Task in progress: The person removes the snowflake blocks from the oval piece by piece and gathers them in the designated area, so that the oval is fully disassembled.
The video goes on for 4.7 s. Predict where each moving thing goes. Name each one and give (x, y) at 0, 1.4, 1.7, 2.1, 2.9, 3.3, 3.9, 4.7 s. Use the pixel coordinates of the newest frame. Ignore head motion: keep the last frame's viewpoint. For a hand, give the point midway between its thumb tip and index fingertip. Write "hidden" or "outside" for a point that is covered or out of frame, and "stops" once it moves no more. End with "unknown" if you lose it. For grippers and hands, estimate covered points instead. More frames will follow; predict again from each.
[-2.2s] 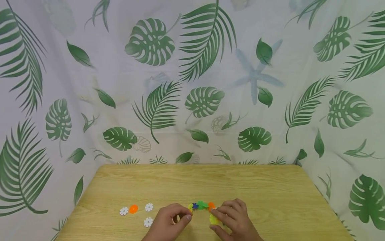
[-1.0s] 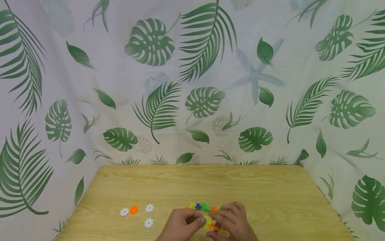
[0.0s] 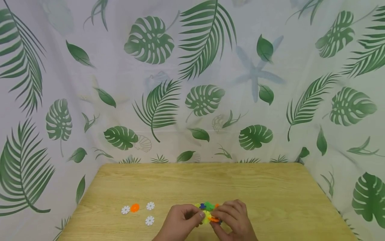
yellow snowflake block: (205, 217) (191, 210) (182, 210) (163, 213) (141, 220) (139, 221) (140, 221) hidden
orange snowflake block: (214, 220) (221, 216) (223, 216) (224, 215) (224, 216) (223, 216) stops
left hand: (209, 206) (197, 200) (188, 200) (171, 205) (149, 210) (148, 212) (148, 213) (159, 204)
right hand: (215, 211) (223, 211) (225, 210) (226, 209) (225, 209) stops

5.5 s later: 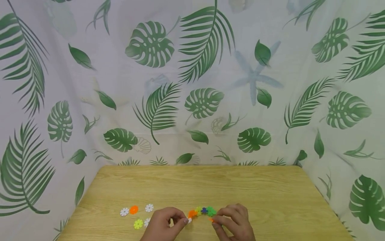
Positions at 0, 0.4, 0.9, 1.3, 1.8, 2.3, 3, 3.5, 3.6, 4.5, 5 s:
orange snowflake block: (214, 221) (212, 221) (209, 224) (209, 223) (207, 223) (205, 223) (202, 221) (181, 203) (182, 201) (147, 207) (132, 215)
blue snowflake block: hidden hidden hidden (214, 224) (213, 226) (212, 226) (208, 223) (221, 218) (219, 214) (222, 219) (222, 220)
left hand: (194, 211) (209, 210) (215, 213) (213, 212) (212, 213) (210, 215) (207, 212) (189, 195) (188, 196) (155, 199) (140, 208)

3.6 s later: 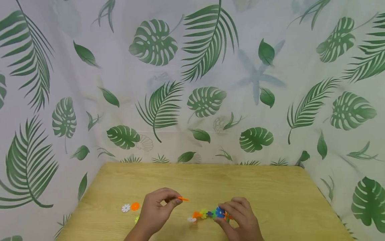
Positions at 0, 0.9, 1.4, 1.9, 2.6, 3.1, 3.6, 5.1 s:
multicolored snowflake block chain: (214, 215) (216, 214) (216, 215) (216, 215) (216, 216) (215, 216) (216, 217) (219, 229)
orange snowflake block: (183, 199) (149, 203) (134, 212) (129, 218) (128, 219) (128, 220) hidden (129, 220)
blue snowflake block: (220, 212) (223, 217) (223, 218) (223, 219) (221, 219) (221, 220) (222, 219) (212, 226)
orange snowflake block: (227, 216) (231, 220) (231, 221) (230, 221) (229, 222) (228, 223) (229, 222) (220, 230)
left hand: (189, 194) (157, 197) (141, 204) (138, 210) (137, 213) (137, 214) (146, 206) (205, 212)
right hand: (221, 207) (222, 209) (222, 210) (223, 210) (221, 211) (222, 211) (221, 211) (212, 218)

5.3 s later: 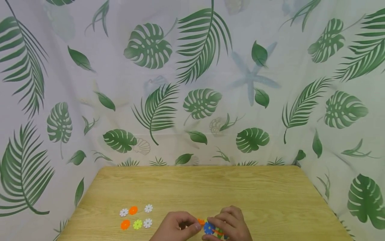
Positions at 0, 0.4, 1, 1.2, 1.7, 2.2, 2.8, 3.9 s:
multicolored snowflake block chain: (217, 231) (217, 233) (217, 232) (215, 230) (211, 223) (211, 222) (211, 220) (215, 220)
orange snowflake block: (217, 232) (216, 233) (214, 234) (213, 233) (211, 233) (211, 231) (210, 230) (222, 223)
right hand: (210, 220) (209, 221) (211, 220) (212, 221) (211, 222) (214, 222) (215, 223) (221, 215)

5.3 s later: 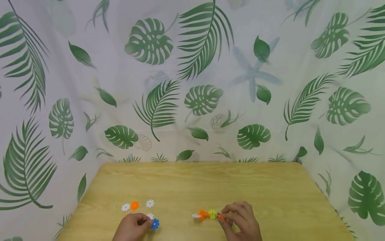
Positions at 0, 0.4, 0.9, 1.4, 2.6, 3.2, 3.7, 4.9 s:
multicolored snowflake block chain: (217, 215) (217, 215) (217, 215) (217, 214) (214, 217) (213, 216) (216, 218) (215, 226)
orange snowflake block: (221, 217) (221, 217) (220, 217) (219, 218) (216, 219) (211, 221) (211, 223) (207, 222)
left hand: (162, 214) (158, 219) (156, 219) (156, 219) (192, 208) (210, 211) (214, 212) (212, 213)
right hand: (223, 211) (223, 211) (222, 211) (222, 212) (218, 212) (216, 214) (214, 216) (213, 215)

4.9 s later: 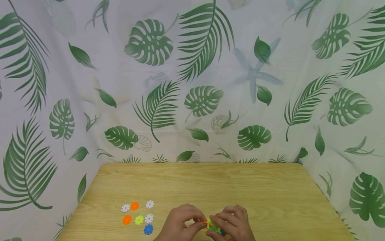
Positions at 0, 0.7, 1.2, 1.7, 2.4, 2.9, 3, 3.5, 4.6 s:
multicolored snowflake block chain: (215, 228) (214, 230) (213, 230) (212, 227) (222, 223) stops
orange snowflake block: (207, 223) (205, 224) (203, 224) (188, 218) (170, 209) (159, 215) (156, 216) (144, 221) (139, 229)
right hand: (213, 217) (211, 218) (210, 219) (213, 215) (223, 212) stops

